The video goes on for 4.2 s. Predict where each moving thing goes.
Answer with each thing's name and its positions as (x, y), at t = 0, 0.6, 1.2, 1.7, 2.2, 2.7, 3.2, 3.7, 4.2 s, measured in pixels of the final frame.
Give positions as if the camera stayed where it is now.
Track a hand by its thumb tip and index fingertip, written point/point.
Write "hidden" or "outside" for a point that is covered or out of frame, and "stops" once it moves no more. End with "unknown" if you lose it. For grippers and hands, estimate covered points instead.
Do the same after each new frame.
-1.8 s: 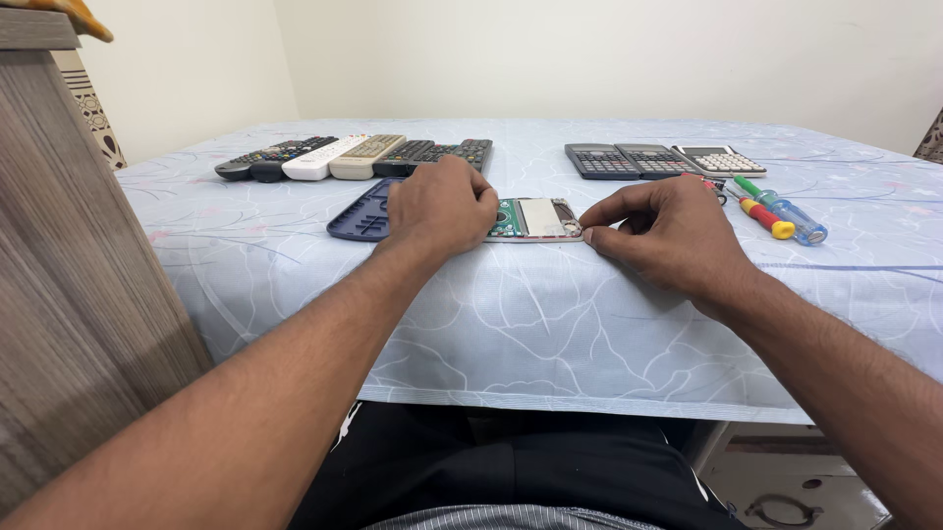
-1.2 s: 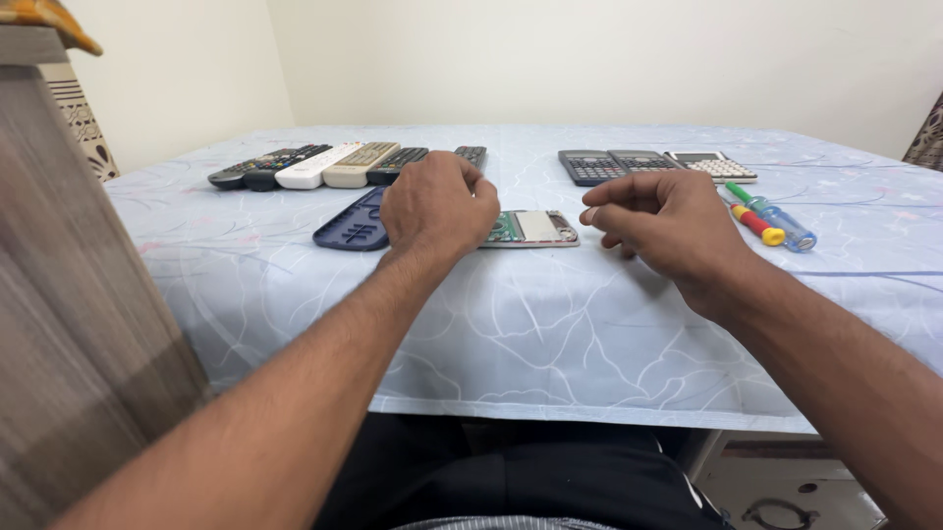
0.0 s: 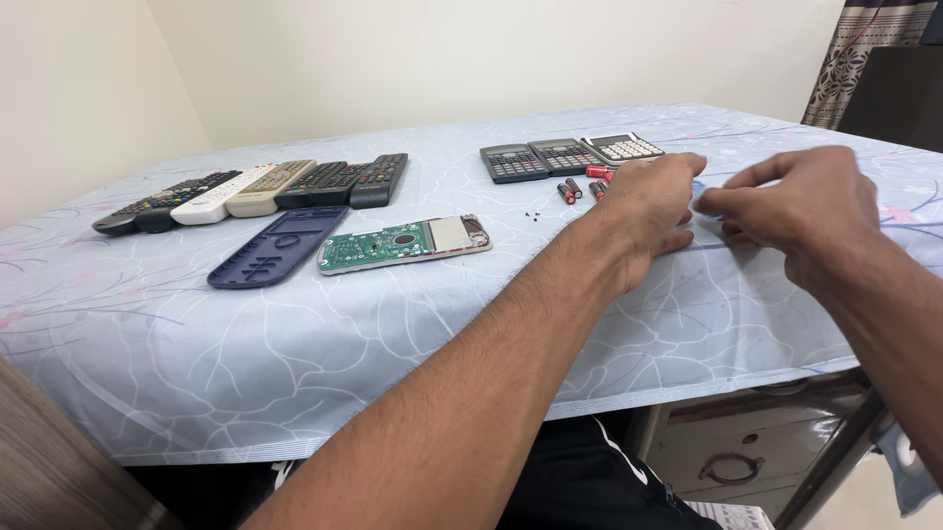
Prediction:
blue and green tester screwdriver: (698, 193) (543, 128) (460, 143) (542, 130) (527, 184) (493, 197) (520, 214) (537, 216) (520, 203)
opened calculator body with green circuit board: (405, 243) (405, 243) (405, 243) (404, 243) (413, 228) (394, 214) (387, 218) stops
small silver button cell battery: (479, 238) (479, 238) (479, 238) (479, 238) (486, 238) (465, 222) stops
left hand: (695, 160)/(685, 173) (538, 121)/(549, 137) (465, 124)/(481, 155) (458, 257)/(406, 221) (449, 259)/(421, 207) (434, 242)/(407, 195) (427, 245)/(400, 201) (426, 245)/(399, 196) (425, 246)/(395, 191)
right hand: (707, 206)/(731, 205) (597, 171)/(628, 166) (482, 140)/(480, 131) (577, 77)/(569, 109) (563, 147)/(570, 147) (519, 188)/(517, 171) (562, 187)/(551, 187) (573, 188)/(567, 183) (554, 171)/(553, 170)

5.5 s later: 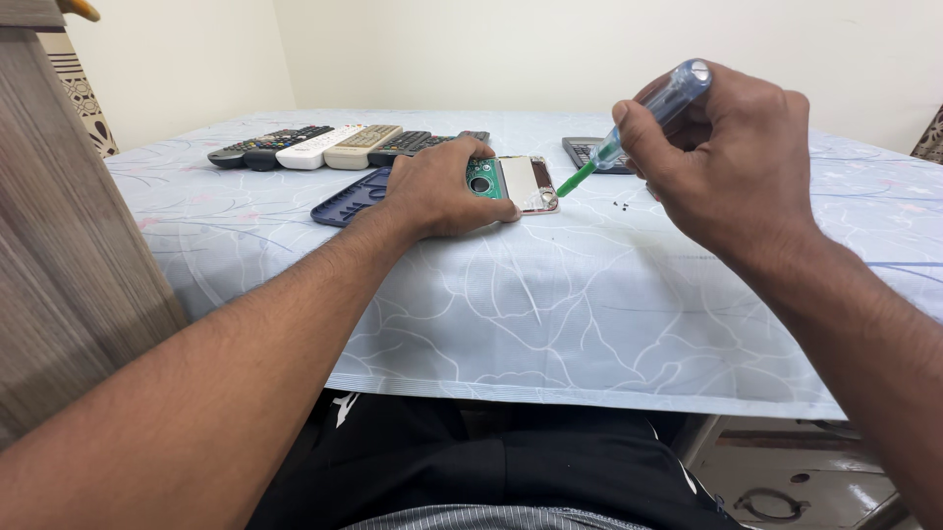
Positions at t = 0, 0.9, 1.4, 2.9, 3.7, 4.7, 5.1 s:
blue and green tester screwdriver: (619, 141) (623, 223) (634, 165) (643, 138) (817, 210) (801, 206) (801, 206)
opened calculator body with green circuit board: (482, 181) (481, 184) (483, 187) (424, 189) stops
small silver button cell battery: (550, 199) (547, 217) stops
left hand: (507, 222)/(482, 159) (508, 218)/(483, 172) (510, 218)/(481, 176) (643, 125)/(626, 162) (825, 244)/(785, 211) (544, 215)/(533, 204) (529, 227)/(523, 223)
right hand: (631, 110)/(644, 123) (625, 235)/(636, 212) (634, 176)/(645, 150) (645, 162)/(653, 151) (812, 205)/(828, 201) (569, 214)/(573, 204) (551, 223)/(558, 212)

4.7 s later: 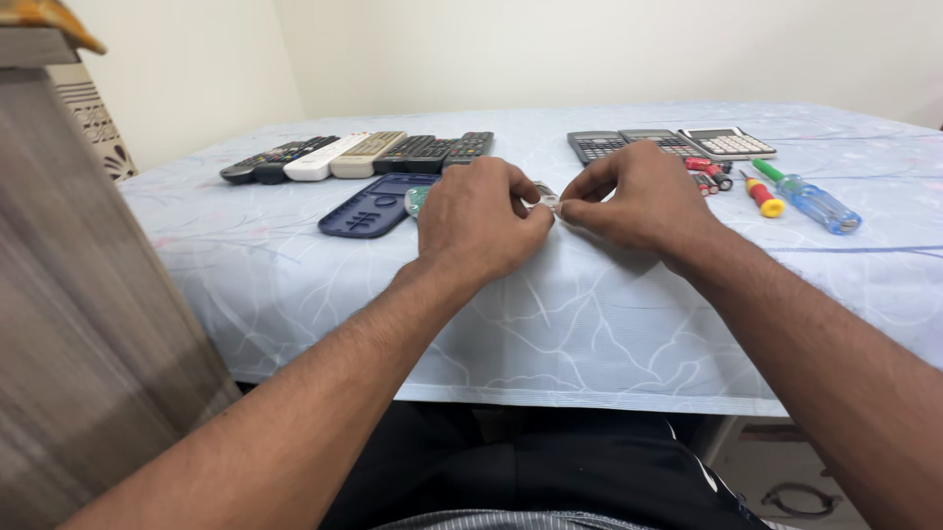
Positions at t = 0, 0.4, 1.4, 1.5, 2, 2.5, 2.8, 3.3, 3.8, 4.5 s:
small silver button cell battery: (557, 211) (543, 217) (556, 208) (557, 211) (568, 192) (578, 165) (588, 152) (576, 154) (574, 156) (557, 183)
left hand: (547, 215)/(536, 204) (533, 227)/(527, 223) (560, 213)/(549, 214) (559, 217)/(548, 217) (567, 191)/(559, 198) (570, 174)/(575, 176) (578, 162)/(588, 172) (562, 163)/(574, 178) (560, 161)/(573, 170) (543, 179)/(565, 213)
right hand: (573, 212)/(577, 201) (556, 222)/(563, 210) (570, 221)/(565, 202) (570, 227)/(567, 209) (576, 205)/(574, 186) (591, 199)/(589, 168) (602, 182)/(600, 158) (592, 175)/(593, 158) (592, 185)/(592, 159) (561, 203)/(568, 177)

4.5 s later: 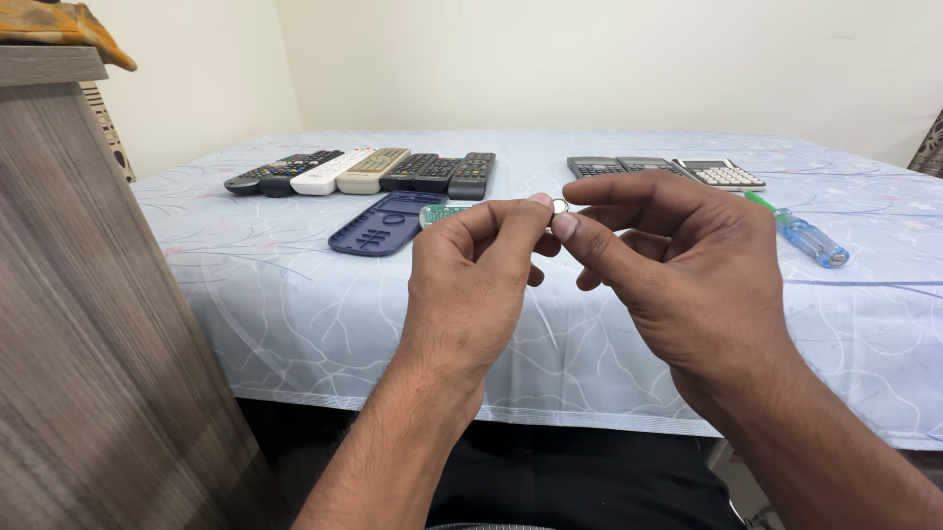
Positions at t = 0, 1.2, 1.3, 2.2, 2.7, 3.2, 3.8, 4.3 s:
small silver button cell battery: (558, 208) (575, 206) (575, 210) (579, 226) (572, 220) (597, 177) (593, 214) hidden
left hand: (544, 202)/(563, 235) (581, 225)/(566, 209) (582, 229)/(564, 213) (588, 244)/(577, 218) (569, 225)/(558, 228) (593, 178)/(594, 193) (489, 188)/(482, 185) (420, 195)/(412, 189)
right hand: (561, 226)/(568, 201) (605, 219)/(584, 219) (603, 223)/(582, 218) (609, 235)/(584, 232) (582, 242)/(576, 223) (600, 191)/(602, 178) (601, 219)/(606, 217) (531, 205)/(529, 199)

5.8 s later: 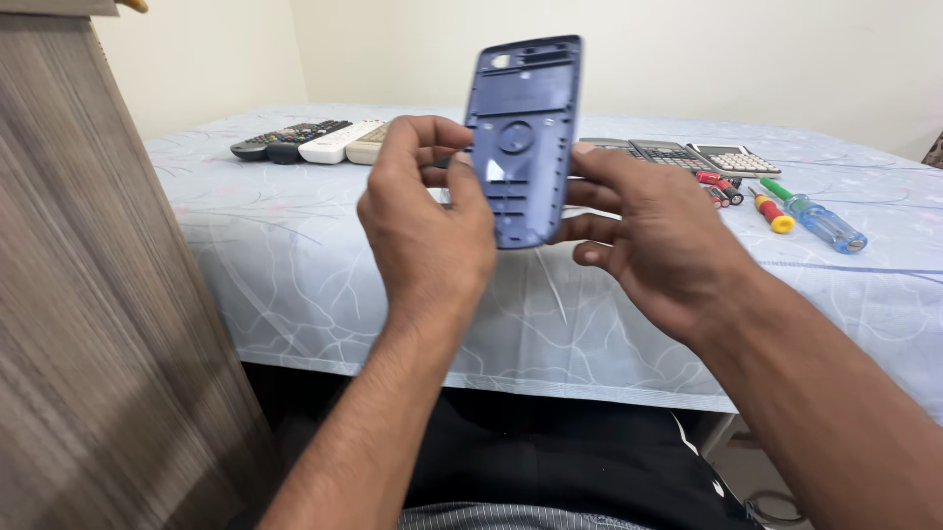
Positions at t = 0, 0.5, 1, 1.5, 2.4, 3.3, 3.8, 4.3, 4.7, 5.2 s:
dark blue calculator back cover: (519, 141) (594, 187) (599, 202) (603, 197) (588, 189) (633, 174) (598, 221) (569, 250) (556, 263) (562, 279)
left hand: (458, 165)/(460, 148) (536, 175)/(554, 158) (537, 201)/(567, 192) (542, 197)/(581, 219) (516, 194)/(547, 222) (555, 186)/(582, 201) (535, 217)/(558, 244) (518, 203)/(514, 179) (510, 173)/(526, 181) (524, 200)/(524, 200)
right hand: (578, 149)/(546, 176) (655, 168)/(614, 183) (667, 190)/(621, 207) (676, 180)/(625, 194) (649, 196)/(614, 201) (688, 185)/(650, 191) (662, 198)/(623, 212) (626, 221)/(596, 216) (617, 236)/(580, 237) (606, 252)/(603, 199)

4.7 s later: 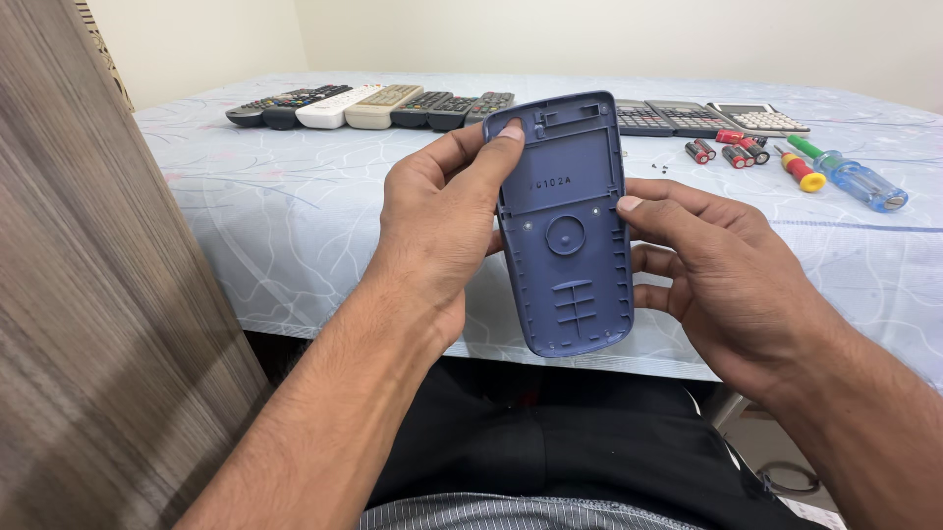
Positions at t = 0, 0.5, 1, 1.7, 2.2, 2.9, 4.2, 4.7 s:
dark blue calculator back cover: (564, 228) (570, 246) (586, 211) (590, 198) (544, 189) (414, 141) (419, 191) (419, 191)
left hand: (517, 131)/(533, 142) (532, 161)/(531, 164) (538, 141)/(544, 118) (547, 203)/(536, 173) (503, 131)/(540, 168) (432, 216)/(416, 136) (463, 125)/(457, 115) (511, 167)/(486, 140)
right hand: (629, 201)/(589, 203) (617, 218)/(614, 163) (598, 215)/(570, 185) (671, 183)/(613, 180) (576, 204)/(577, 138) (445, 160)/(473, 135) (514, 157)/(518, 153) (553, 198)/(551, 188)

